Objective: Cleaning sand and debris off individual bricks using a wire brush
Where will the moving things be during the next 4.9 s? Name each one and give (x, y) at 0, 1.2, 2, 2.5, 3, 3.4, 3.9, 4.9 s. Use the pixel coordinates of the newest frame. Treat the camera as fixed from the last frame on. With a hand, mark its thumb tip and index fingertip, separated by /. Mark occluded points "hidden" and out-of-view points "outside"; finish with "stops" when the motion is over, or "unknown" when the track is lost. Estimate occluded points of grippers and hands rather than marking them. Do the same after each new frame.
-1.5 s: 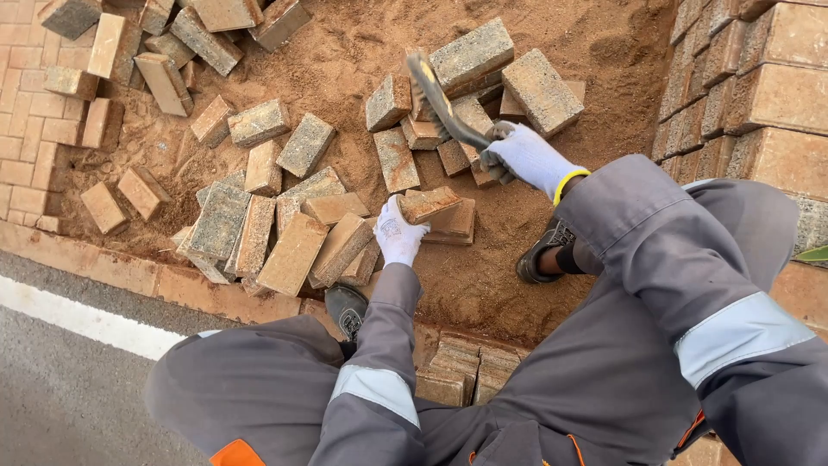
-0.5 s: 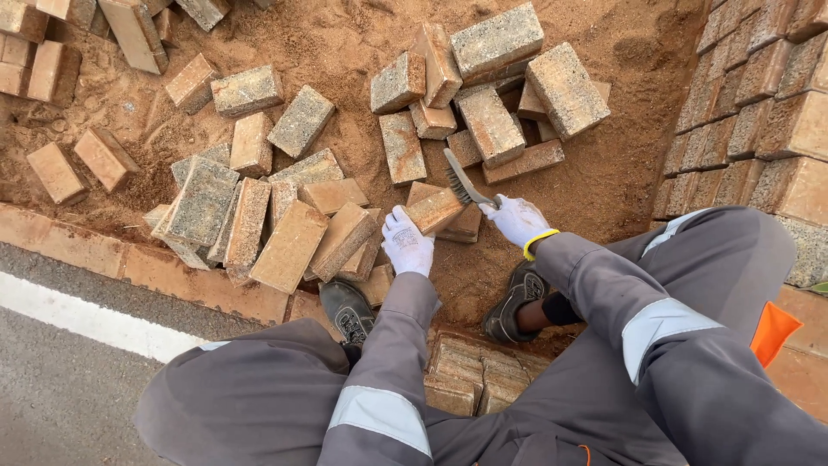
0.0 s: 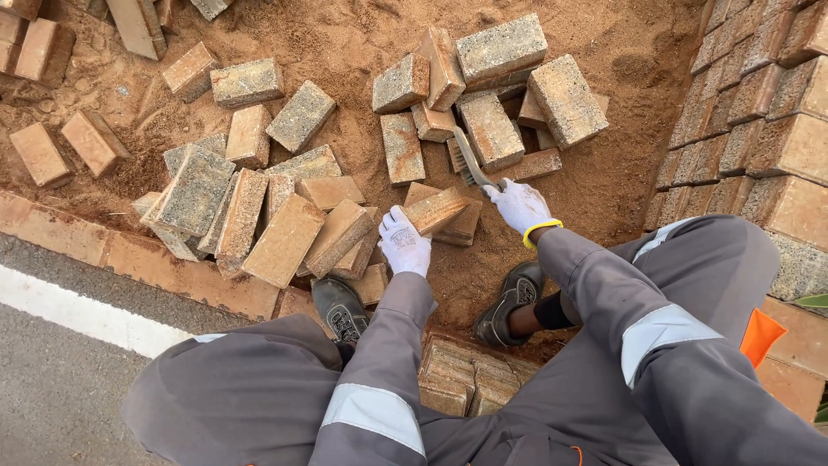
wire brush: (474, 164) (453, 172) (436, 156) (413, 192) (447, 188) (455, 172) (480, 180) (436, 200)
tan paving brick with speckled grey face: (435, 211) (433, 212) (431, 208) (426, 204) (425, 212) (438, 197) (441, 186) (450, 182)
left hand: (430, 236)/(396, 210) (431, 237)/(396, 211) (428, 233)/(397, 208) (413, 230)/(396, 201) (426, 233)/(391, 209) (441, 218)/(414, 182) (456, 204)/(428, 169) (457, 214)/(430, 187)
right hand: (489, 188)/(500, 192) (470, 199)/(476, 209) (464, 198)/(464, 190) (442, 217)/(450, 216) (464, 209)/(475, 210) (474, 213)/(481, 201) (498, 222)/(499, 214) (468, 227)/(471, 209)

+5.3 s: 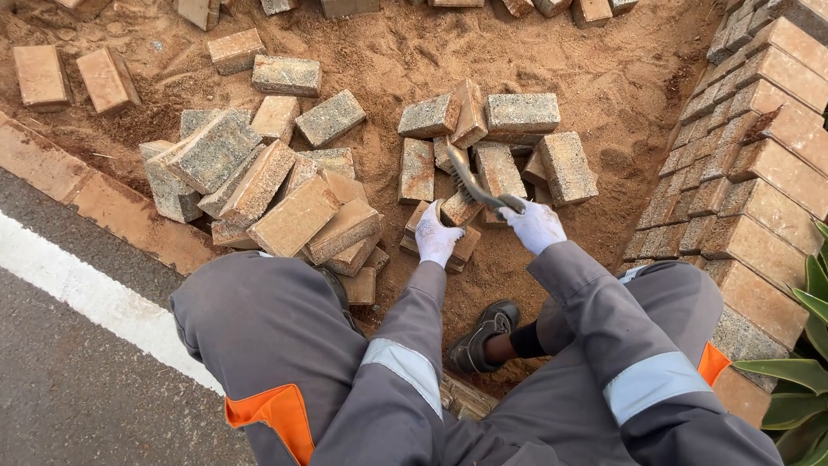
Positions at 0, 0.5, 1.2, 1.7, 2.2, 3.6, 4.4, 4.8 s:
wire brush: (474, 185) (470, 209) (494, 175) (500, 178) (497, 182) (470, 173) (492, 214) (452, 214)
tan paving brick with speckled grey face: (459, 207) (462, 205) (461, 207) (460, 208) (460, 208) (453, 209) (448, 225) (433, 220)
left hand: (464, 232)/(445, 201) (462, 231)/(443, 202) (464, 233)/(443, 204) (464, 233)/(443, 205) (464, 232)/(443, 206) (444, 197)/(438, 205) (428, 211)/(440, 199) (426, 238)/(414, 199)
right hand: (498, 209)/(503, 200) (504, 229)/(510, 213) (515, 203)/(522, 190) (521, 206)/(527, 192) (519, 209)/(527, 198) (471, 209)/(472, 207) (481, 245)/(484, 246) (461, 248)/(462, 251)

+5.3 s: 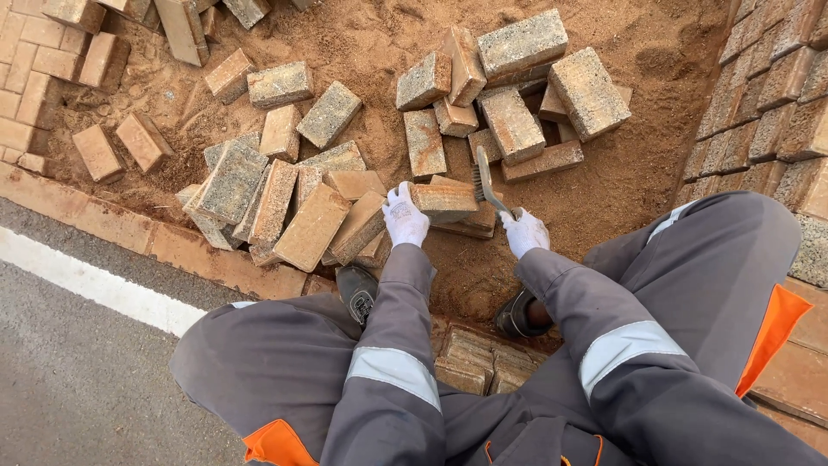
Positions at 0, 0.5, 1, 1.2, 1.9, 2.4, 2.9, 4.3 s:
wire brush: (489, 186) (462, 174) (427, 195) (497, 184) (480, 192) (481, 209) (466, 206) (464, 183)
tan paving brick with speckled grey face: (442, 201) (437, 203) (440, 210) (439, 203) (439, 201) (437, 213) (412, 238) (449, 176)
left hand: (420, 217)/(408, 186) (412, 222)/(399, 188) (408, 224)/(398, 193) (406, 222)/(398, 192) (408, 218)/(399, 188) (420, 216)/(419, 200) (434, 224)/(433, 212) (459, 201)/(426, 174)
right hand: (499, 214)/(510, 214) (476, 210)/(478, 207) (456, 226)/(463, 218) (502, 211)/(512, 215) (491, 220)/(501, 221) (488, 231)/(501, 235) (475, 229)/(483, 238) (481, 219)/(491, 204)

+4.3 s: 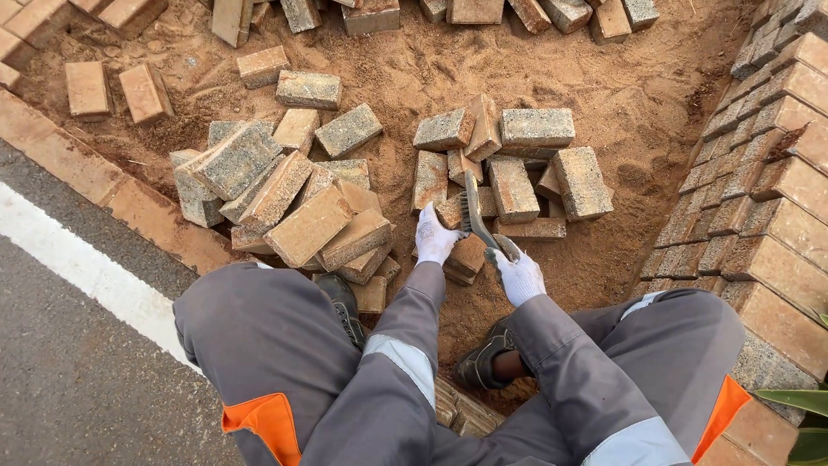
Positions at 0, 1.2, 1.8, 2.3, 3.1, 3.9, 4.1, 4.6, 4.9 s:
wire brush: (477, 216) (468, 189) (461, 211) (524, 197) (527, 201) (642, 156) (674, 156) (704, 165) (692, 154)
tan paving brick with speckled grey face: (453, 211) (458, 212) (455, 213) (457, 214) (255, 180) (231, 171) stops
left hand: (459, 235)/(434, 203) (459, 236)/(435, 207) (458, 237)/(433, 209) (463, 238)/(433, 208) (260, 195)/(270, 191) (393, 216)/(396, 223) (409, 239)/(402, 250) (446, 256)/(420, 241) (524, 237)/(490, 197)
right hand: (486, 252)/(495, 243) (490, 223)/(496, 208) (487, 240)/(494, 223) (540, 221)/(550, 221) (551, 233)/(550, 239) (642, 208)/(639, 216) (682, 200)/(683, 210) (705, 193)/(699, 209) (697, 188)/(678, 197)

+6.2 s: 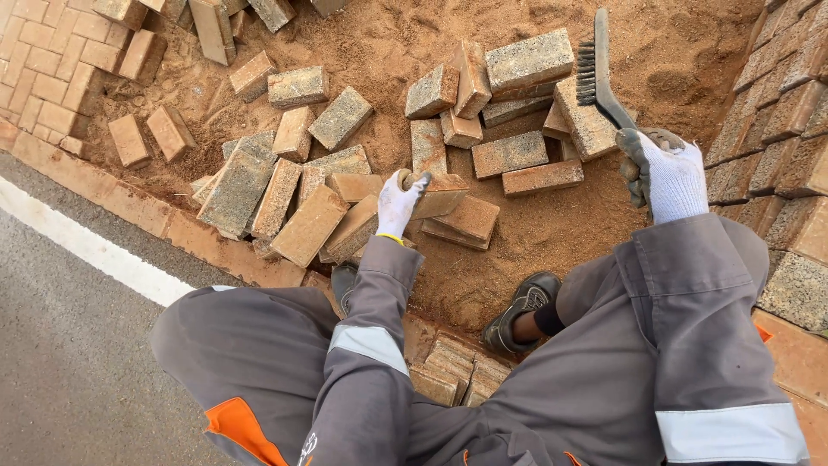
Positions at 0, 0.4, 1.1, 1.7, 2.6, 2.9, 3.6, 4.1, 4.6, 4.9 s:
wire brush: (603, 80) (504, 118) (475, 173) (432, 183) (484, 187) (452, 181) (437, 162) (437, 165) (457, 193) (478, 176)
left hand: (427, 175)/(411, 173) (423, 214)/(414, 174) (408, 220)/(393, 186) (405, 214)/(399, 181) (399, 210)/(396, 177) (402, 211)/(397, 181) (406, 210)/(402, 182) (407, 208)/(403, 180) (407, 209)/(402, 181) (411, 206)/(409, 176)
right hand: (623, 131)/(628, 144) (531, 177)/(535, 173) (482, 199)/(499, 202) (453, 218)/(459, 216) (490, 212)/(494, 218) (463, 214)/(466, 214) (452, 197)/(451, 197) (456, 205)/(454, 204) (473, 226)/(476, 224) (482, 208)/(486, 215)

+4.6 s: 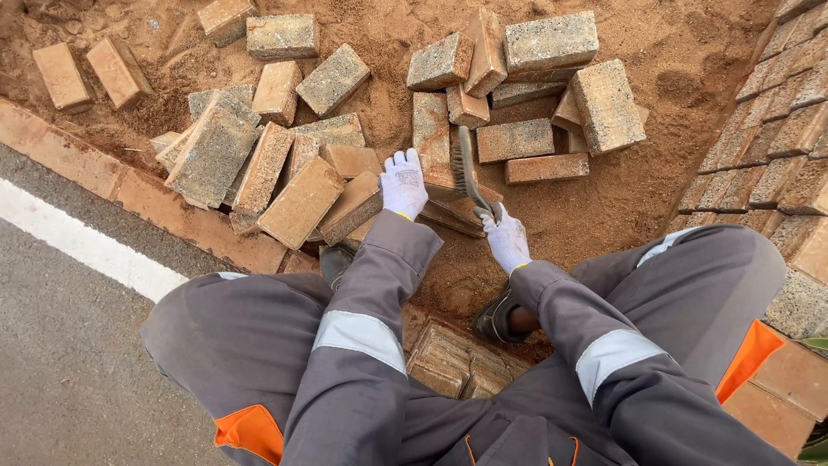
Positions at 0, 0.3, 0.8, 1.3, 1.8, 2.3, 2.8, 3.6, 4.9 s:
wire brush: (470, 176) (496, 161) (503, 165) (463, 169) (499, 139) (500, 143) (500, 156) (483, 163) (495, 133)
grey paving brick with orange sand stains: (440, 180) (449, 178) (463, 166) (472, 167) (476, 166) (476, 165) (473, 166) (472, 167) (471, 172)
left hand: (413, 188)/(410, 157) (418, 187)/(418, 153) (467, 186)/(447, 145) (474, 194)/(450, 160) (478, 192)/(455, 159) (477, 190)/(456, 161) (476, 191)/(454, 161) (479, 190)/(453, 158) (455, 163)/(451, 178)
right hand: (484, 213)/(485, 211) (496, 196)/(498, 203) (504, 196)/(505, 198) (485, 212)/(487, 197) (517, 174)/(527, 158) (521, 182)/(528, 167) (531, 189)/(537, 177) (529, 182)/(540, 167) (498, 173)/(505, 176)

